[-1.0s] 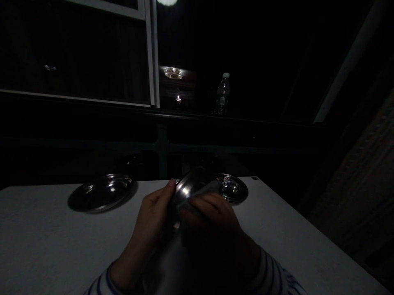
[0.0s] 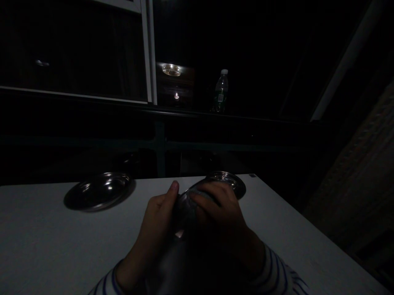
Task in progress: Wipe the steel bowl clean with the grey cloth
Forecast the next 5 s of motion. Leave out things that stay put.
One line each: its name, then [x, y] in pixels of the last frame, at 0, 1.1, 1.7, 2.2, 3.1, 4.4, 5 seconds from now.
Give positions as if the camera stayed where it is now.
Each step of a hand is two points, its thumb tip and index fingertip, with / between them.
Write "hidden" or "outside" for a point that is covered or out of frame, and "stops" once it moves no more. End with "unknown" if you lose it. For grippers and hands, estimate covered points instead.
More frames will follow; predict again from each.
grey cloth: [191, 206] [200, 210] [204, 196] [199, 198] [189, 208] [201, 209] [193, 199]
left hand: [180, 182]/[178, 214] [176, 179]/[181, 211] [173, 179]/[181, 209] [171, 178]/[179, 211] [181, 182]/[179, 212] [184, 185]/[192, 187] [183, 184]/[184, 197]
right hand: [199, 208]/[192, 194] [202, 205]/[195, 195] [182, 228]/[176, 216] [182, 227]/[176, 215] [196, 210]/[189, 197] [206, 195]/[199, 183] [188, 218]/[181, 203]

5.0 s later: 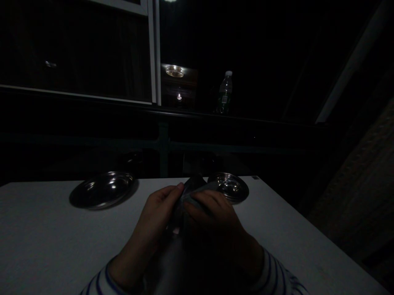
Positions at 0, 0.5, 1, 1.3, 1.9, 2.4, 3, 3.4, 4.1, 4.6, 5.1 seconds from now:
steel bowl: [191, 205] [195, 205] [194, 205] [195, 207] [193, 213] [193, 212] [192, 206] [191, 205] [192, 209] [194, 214] [193, 215]
grey cloth: [196, 200] [199, 198] [198, 202] [200, 198] [208, 209] [208, 210] [203, 207] [196, 200] [195, 201] [195, 204] [199, 207]
left hand: [187, 185]/[188, 197] [188, 186]/[186, 203] [185, 185]/[182, 205] [186, 185]/[183, 208] [187, 185]/[183, 204] [186, 184]/[182, 203] [188, 185]/[187, 192] [186, 191]/[189, 190] [188, 186]/[188, 201] [189, 187]/[187, 205] [189, 185]/[187, 205]
right hand: [192, 219]/[185, 203] [185, 227]/[179, 213] [191, 219]/[187, 205] [191, 219]/[186, 207] [212, 194]/[205, 186] [209, 198]/[202, 191] [210, 195]/[204, 185] [196, 213]/[189, 200] [194, 215]/[189, 204] [194, 215]/[189, 204] [202, 204]/[195, 194]

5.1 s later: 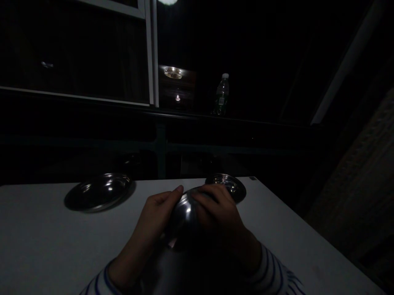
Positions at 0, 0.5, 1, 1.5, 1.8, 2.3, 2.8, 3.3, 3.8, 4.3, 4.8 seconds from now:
steel bowl: [189, 217] [188, 215] [189, 215] [188, 214] [189, 212] [188, 210] [188, 208] [188, 208] [187, 209] [189, 212] [187, 218]
grey cloth: [195, 209] [204, 211] [204, 211] [199, 210] [197, 210] [202, 209] [191, 208] [198, 209] [198, 207] [189, 205] [197, 210]
left hand: [185, 187]/[183, 207] [184, 186]/[183, 205] [185, 186]/[183, 205] [183, 186]/[182, 204] [183, 185]/[182, 204] [181, 184]/[181, 201] [184, 185]/[181, 203] [185, 187]/[185, 200] [184, 190]/[190, 189] [184, 190]/[183, 206] [182, 186]/[177, 210]
right hand: [199, 206]/[192, 195] [208, 198]/[200, 189] [206, 199]/[199, 193] [201, 205]/[194, 196] [200, 206]/[193, 197] [204, 200]/[197, 191] [194, 209]/[187, 198] [205, 198]/[198, 187] [203, 202]/[198, 192] [194, 212]/[189, 202] [199, 205]/[193, 198]

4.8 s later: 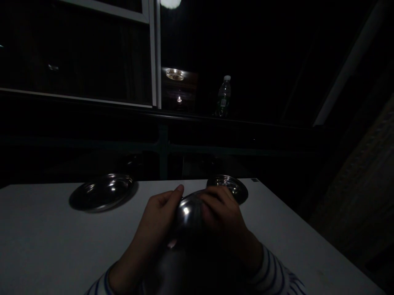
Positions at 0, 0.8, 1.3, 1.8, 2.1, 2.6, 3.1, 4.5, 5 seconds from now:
steel bowl: [190, 219] [189, 216] [190, 213] [191, 214] [193, 214] stops
grey cloth: [200, 211] [201, 211] [206, 211] [203, 211] [192, 209] [206, 209] [197, 205] [209, 208] [212, 208]
left hand: [184, 186]/[180, 210] [187, 186]/[180, 206] [186, 186]/[180, 206] [187, 187]/[180, 207] [189, 188]/[181, 207] [188, 189]/[191, 200] [188, 194]/[189, 198] [190, 189]/[191, 208] [189, 189]/[188, 207]
right hand: [202, 206]/[196, 198] [206, 202]/[199, 194] [209, 199]/[201, 193] [205, 203]/[198, 196] [195, 216]/[189, 206] [210, 199]/[203, 190] [198, 215]/[192, 204] [212, 198]/[204, 189] [217, 192]/[209, 184]

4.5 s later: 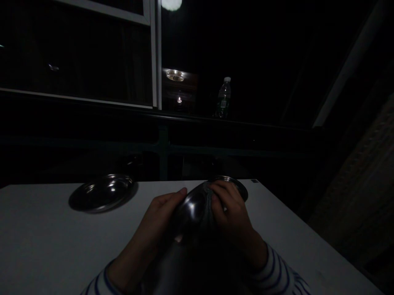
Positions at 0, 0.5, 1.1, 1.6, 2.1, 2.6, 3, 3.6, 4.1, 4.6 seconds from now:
grey cloth: [209, 209] [212, 209] [205, 210] [213, 208] [204, 207] [200, 210] [204, 211] [198, 203] [198, 206] [197, 210]
left hand: [190, 190]/[190, 208] [189, 190]/[188, 207] [190, 191]/[190, 206] [188, 191]/[194, 202] [190, 197]/[198, 195] [184, 186]/[186, 200] [189, 188]/[187, 208] [187, 187]/[182, 213] [187, 187]/[182, 214] [191, 191]/[187, 208]
right hand: [211, 199]/[204, 189] [217, 193]/[209, 185] [208, 202]/[201, 194] [221, 192]/[213, 182] [207, 204]/[200, 194] [202, 205]/[197, 193] [205, 204]/[199, 194] [192, 221]/[188, 208] [192, 223]/[187, 209] [201, 211]/[195, 199]

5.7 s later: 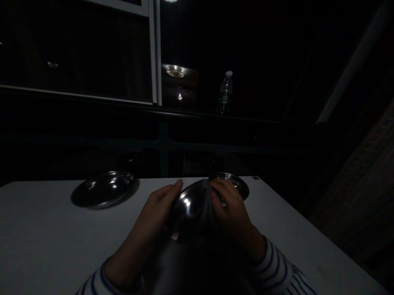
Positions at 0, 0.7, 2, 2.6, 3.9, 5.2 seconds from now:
steel bowl: [191, 211] [190, 216] [186, 210] [179, 203] stops
grey cloth: [208, 208] [196, 209] [194, 207] [194, 203] [175, 198] [192, 201]
left hand: [187, 182]/[186, 200] [191, 185]/[185, 203] [185, 184]/[181, 200] [173, 177]/[176, 189] [174, 179]/[177, 187] [166, 172]/[167, 194]
right hand: [210, 195]/[202, 187] [200, 207]/[193, 196] [196, 209]/[190, 195] [197, 187]/[191, 177] [179, 206]/[176, 193] [195, 194]/[191, 183]

